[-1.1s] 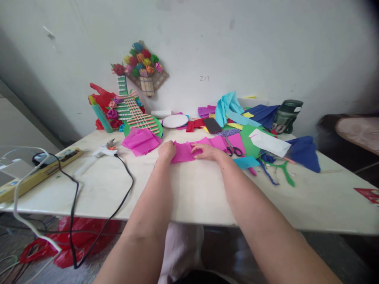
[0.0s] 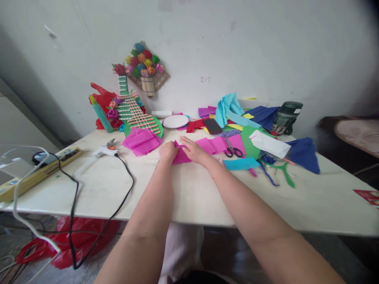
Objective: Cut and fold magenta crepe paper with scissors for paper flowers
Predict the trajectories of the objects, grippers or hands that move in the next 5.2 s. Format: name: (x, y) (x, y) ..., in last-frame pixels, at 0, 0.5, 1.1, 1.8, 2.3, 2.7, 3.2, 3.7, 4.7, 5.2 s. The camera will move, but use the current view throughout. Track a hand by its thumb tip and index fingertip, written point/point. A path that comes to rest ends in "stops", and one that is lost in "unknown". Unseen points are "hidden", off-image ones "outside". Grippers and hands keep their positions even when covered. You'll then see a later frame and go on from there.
left hand: (178, 147)/(173, 147) (177, 147)/(174, 147) (178, 146)/(172, 147) (181, 143)/(173, 145) (184, 148)/(180, 149) (183, 152)/(179, 149) (184, 153)/(180, 149) (184, 154)/(180, 149) (183, 151)/(180, 153) (185, 149)/(184, 151)
right hand: (182, 147)/(176, 139) (177, 149)/(180, 146) (184, 153)/(185, 147) (183, 154)/(185, 147) (185, 155)/(185, 146) (184, 155)/(186, 144) (186, 154)/(183, 146) (187, 149)/(184, 146) (186, 154)/(185, 147) (186, 154)/(185, 146)

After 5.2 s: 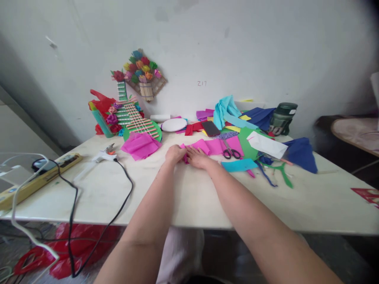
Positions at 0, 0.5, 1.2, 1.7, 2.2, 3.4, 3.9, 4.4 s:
left hand: (184, 152)/(183, 154) (186, 157)/(184, 157) (186, 156)/(182, 155) (185, 153)/(184, 152) (190, 149)/(188, 149) (187, 145)/(188, 143) stops
right hand: (185, 157)/(183, 149) (190, 152)/(186, 144) (189, 158)/(185, 147) (189, 156)/(188, 139) (188, 155)/(185, 144) (192, 143)/(193, 150) (189, 150)/(193, 154) (191, 150)/(193, 152)

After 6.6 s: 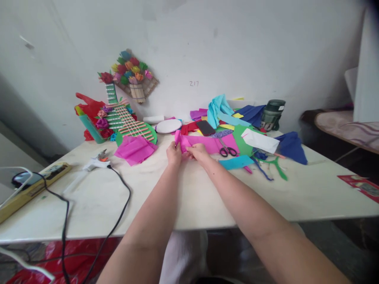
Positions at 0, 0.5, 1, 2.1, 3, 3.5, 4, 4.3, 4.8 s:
black-handled scissors: (226, 148) (226, 148) (226, 148) (226, 148) (223, 147) (222, 146) (224, 144) (225, 141) (219, 140)
right hand: (186, 148)/(188, 151) (186, 142)/(185, 151) (187, 147)/(188, 150) (196, 137)/(191, 146) unknown

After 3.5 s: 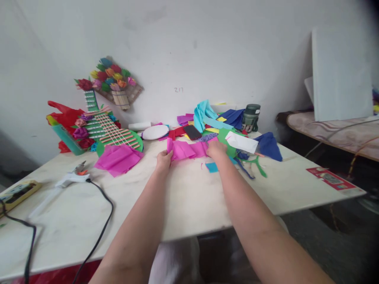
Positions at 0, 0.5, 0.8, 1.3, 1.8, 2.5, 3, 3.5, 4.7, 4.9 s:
long magenta crepe paper strip: hidden (193, 151) (194, 150) (189, 144) (184, 139) (184, 148) (187, 144) stops
black-handled scissors: (208, 150) (210, 147) (210, 145) (205, 144) (203, 130) (188, 137) (186, 150) (192, 157) (182, 155) (182, 155)
right hand: (206, 150)/(211, 147) (211, 149)/(213, 145) (211, 144)/(213, 142) (209, 149)/(210, 145) (206, 132)/(206, 128) (190, 142)/(192, 139) (180, 150)/(185, 154) (191, 156)/(192, 162) (178, 152)/(181, 159) (178, 152)/(180, 159)

